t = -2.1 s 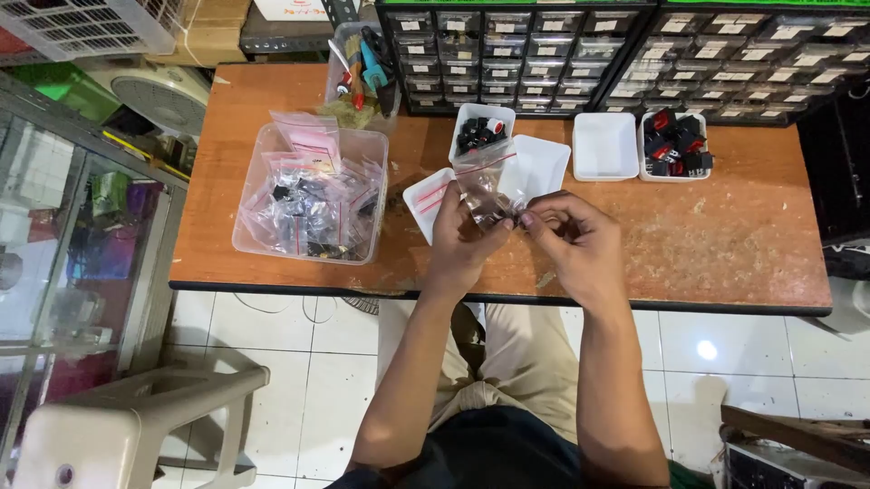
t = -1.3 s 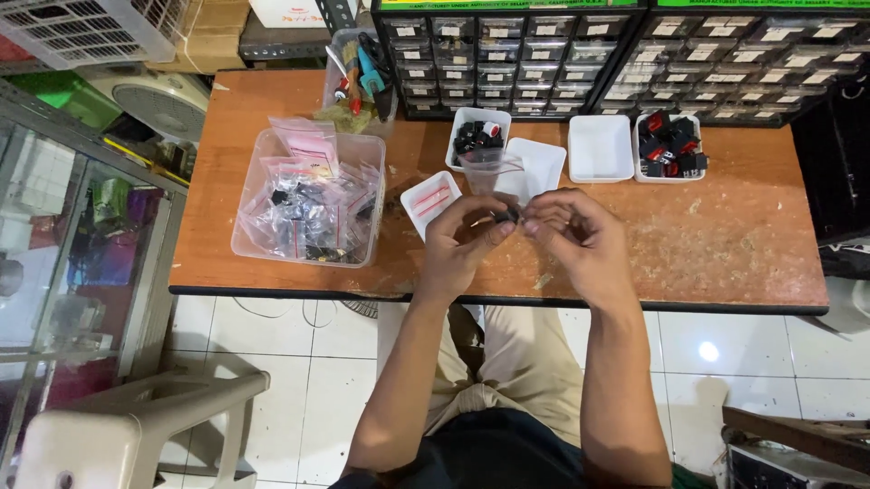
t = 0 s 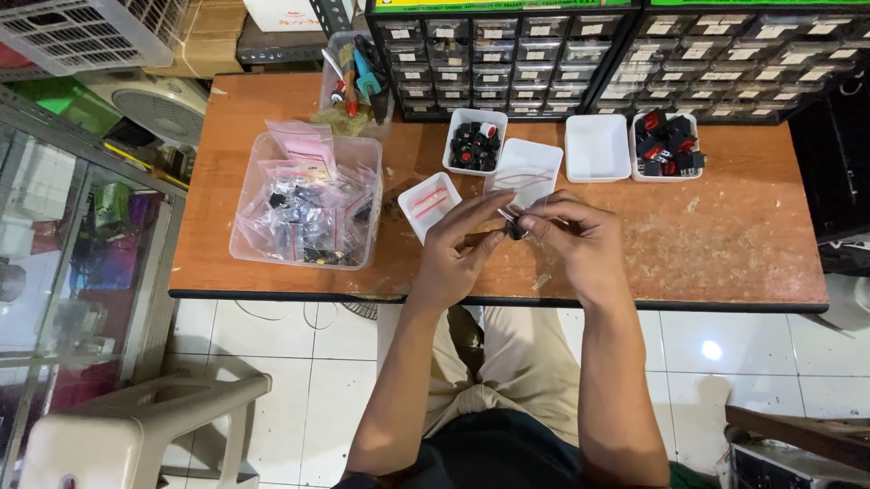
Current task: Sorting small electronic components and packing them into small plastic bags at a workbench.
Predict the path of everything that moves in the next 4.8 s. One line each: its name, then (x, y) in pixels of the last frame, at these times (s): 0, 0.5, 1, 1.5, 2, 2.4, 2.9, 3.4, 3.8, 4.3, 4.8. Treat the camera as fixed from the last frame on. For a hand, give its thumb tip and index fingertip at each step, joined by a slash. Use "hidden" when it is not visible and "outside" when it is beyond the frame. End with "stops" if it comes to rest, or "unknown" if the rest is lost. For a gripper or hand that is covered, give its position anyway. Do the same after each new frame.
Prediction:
small zip bag containing a black switch: (519, 205) (525, 211) (520, 213) (523, 217) (525, 219) (522, 221) (522, 221) (514, 215) (513, 208) (496, 195) (498, 198)
left hand: (503, 233)/(510, 195) (511, 240)/(519, 195) (505, 221)/(510, 194) (510, 238)/(514, 198) (510, 240)/(515, 192) (505, 242)/(506, 189) (506, 239)/(505, 187) (498, 241)/(493, 185) (500, 232)/(487, 176) (502, 221)/(472, 166) (509, 231)/(476, 162)
right hand: (519, 222)/(520, 217) (511, 232)/(518, 220) (510, 235)/(515, 228) (520, 227)/(521, 219) (513, 220)/(515, 207) (537, 198)/(541, 187) (493, 218)/(500, 199) (526, 202)/(528, 192) (523, 210)/(525, 205) (514, 233)/(517, 216) (513, 242)/(516, 225)

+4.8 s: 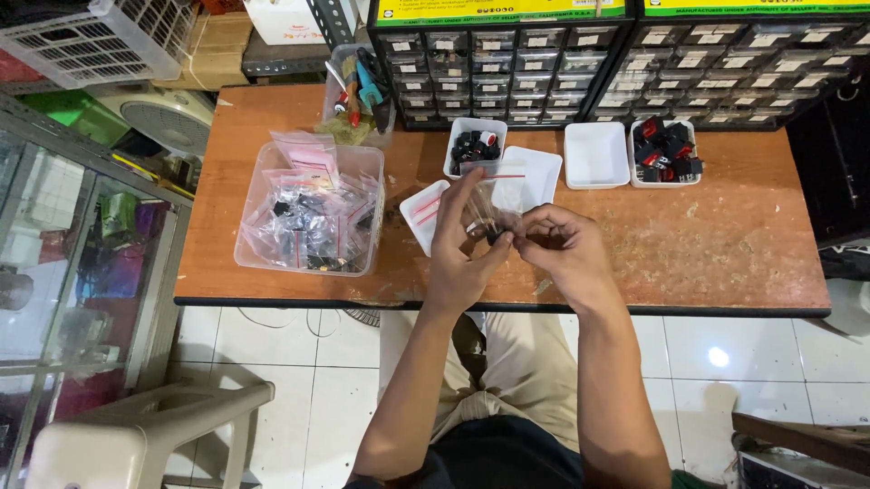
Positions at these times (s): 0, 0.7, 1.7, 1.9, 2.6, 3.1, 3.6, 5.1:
small zip bag containing a black switch: (496, 204) (520, 207) (524, 234) (525, 235) (516, 236) (505, 224) (499, 234) hidden
left hand: (508, 236)/(474, 169) (510, 232)/(506, 181) (513, 242)/(510, 192) (517, 242)/(513, 190) (494, 214)/(474, 187) (482, 211)/(455, 214) (468, 216)/(452, 206) (442, 249)/(441, 225)
right hand: (512, 247)/(514, 230) (509, 228)/(511, 217) (516, 216)/(519, 208) (510, 221)/(513, 204) (506, 210)/(507, 208) (518, 208)/(517, 207) (529, 197)/(524, 198) (457, 240)/(450, 235)

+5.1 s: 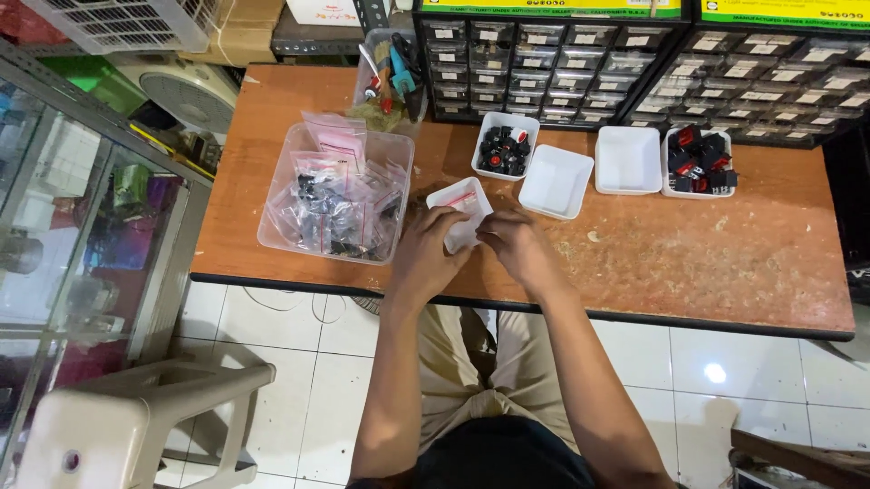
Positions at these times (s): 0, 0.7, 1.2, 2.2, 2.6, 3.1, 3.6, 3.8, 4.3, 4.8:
clear zip bag with red seal: (462, 220) (503, 219) (534, 202) (524, 191) (515, 212) (536, 217) (531, 206) (517, 197) (540, 208) (516, 237)
spare clear zip bag with red seal: (459, 213) (479, 219) (473, 213) (466, 204) stops
left hand: (469, 244)/(470, 219) (474, 211)/(464, 195) (453, 205)/(465, 196) (505, 201)/(499, 177) (514, 214)/(505, 175) (521, 229)/(520, 195) (505, 221)/(502, 191) (517, 213)/(509, 174) (517, 226)/(516, 188) (515, 228)/(532, 213)
right hand: (482, 236)/(476, 230) (523, 202)/(530, 199) (563, 189)/(568, 191) (532, 207)/(541, 188) (511, 204)/(510, 206) (556, 183)/(551, 191) (651, 166)/(588, 166) (529, 204)/(520, 206) (607, 170)/(593, 170) (547, 221)/(529, 183)

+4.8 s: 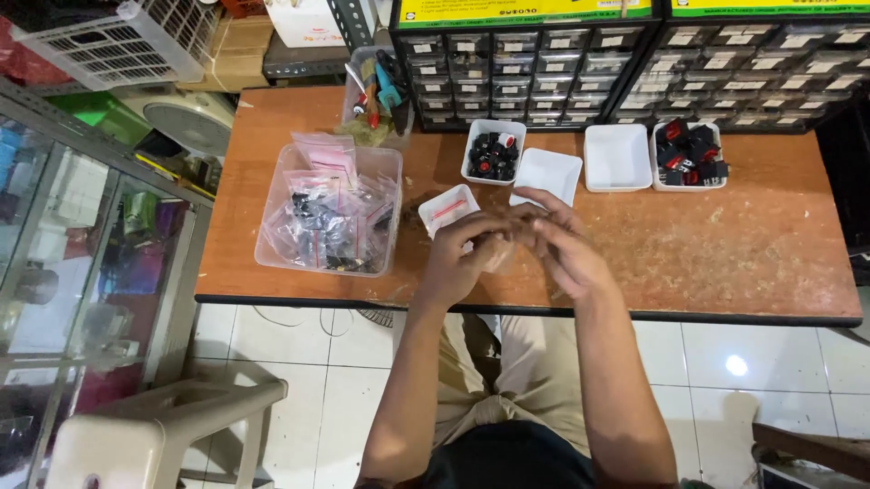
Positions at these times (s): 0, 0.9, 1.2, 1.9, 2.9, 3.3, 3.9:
clear zip bag with red seal: (503, 242) (514, 226) (494, 211) (500, 202) (515, 172) (495, 186) (499, 209)
left hand: (500, 233)/(516, 217) (515, 227)/(528, 220) (493, 194)/(505, 186) (507, 214)/(514, 177) (514, 201)/(507, 192) (498, 207)/(497, 201) (500, 217)/(484, 218)
right hand: (532, 223)/(514, 188) (507, 247)/(513, 233) (501, 240)/(500, 238) (518, 214)/(512, 192) (509, 200)/(516, 203) (507, 214)/(510, 216) (512, 226)/(518, 233)

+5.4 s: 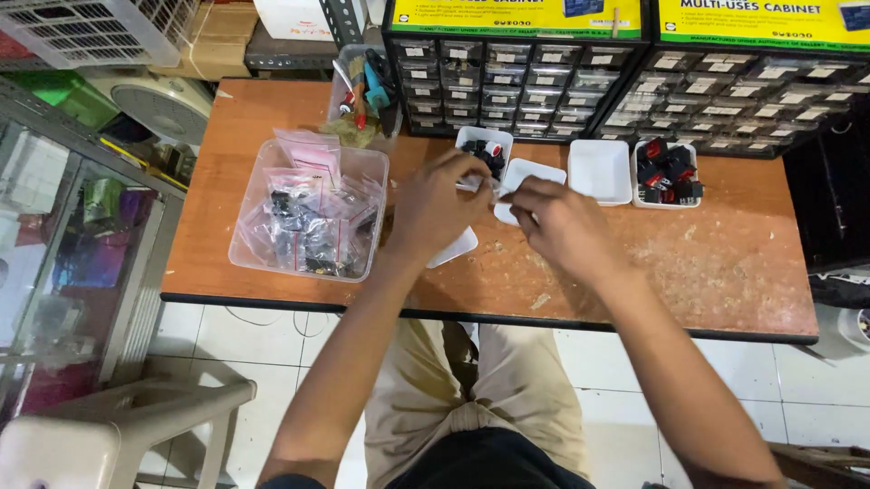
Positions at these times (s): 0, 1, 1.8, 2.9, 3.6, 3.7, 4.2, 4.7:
clear zip bag with red seal: (495, 194) (479, 192) (463, 212) (445, 162) (446, 170) (446, 169) (444, 170) (478, 138)
round black and red switch: hidden hidden hidden (492, 147) (458, 159) (454, 162) (454, 164) (475, 145)
left hand: (490, 185)/(487, 181) (479, 169)/(489, 163) (482, 230)/(463, 188) (465, 170)/(445, 136) (465, 177)/(448, 145) (460, 176)/(446, 146) (463, 179)/(442, 145) (486, 148)/(487, 139)
right hand: (516, 213)/(510, 210) (495, 212)/(491, 211) (480, 229)/(467, 228) (487, 156)/(487, 134) (463, 168)/(463, 155) (461, 166)/(458, 161) (463, 162)/(459, 155) (491, 147)/(514, 109)

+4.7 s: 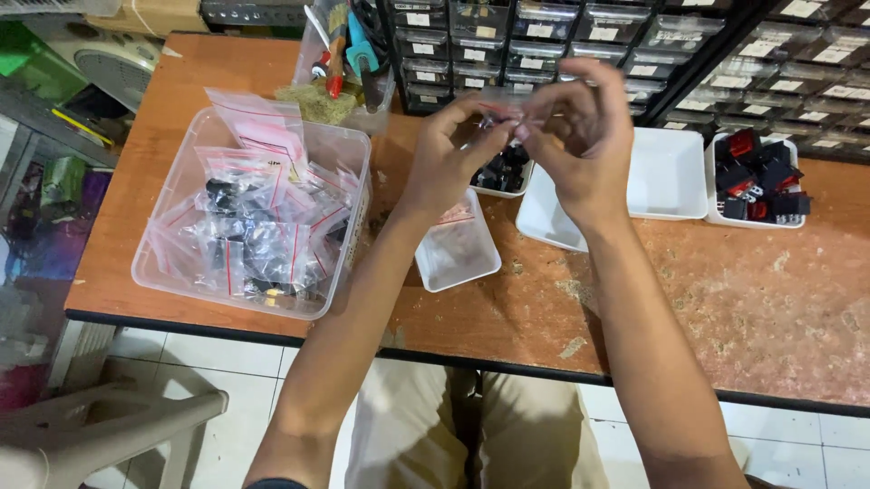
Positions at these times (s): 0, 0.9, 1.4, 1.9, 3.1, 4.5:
clear zip bag with red seal: (500, 114) (497, 120) (507, 112) (491, 128) (503, 93) (513, 101)
left hand: (512, 129)/(513, 117) (498, 146)/(475, 105) (497, 153)/(478, 112) (485, 152)/(457, 133) (501, 150)/(501, 105) (489, 162)/(506, 113)
right hand: (517, 129)/(561, 67) (508, 142)/(515, 119) (512, 136)/(530, 99) (499, 143)/(504, 132) (494, 146)/(498, 111) (496, 155)/(501, 127)

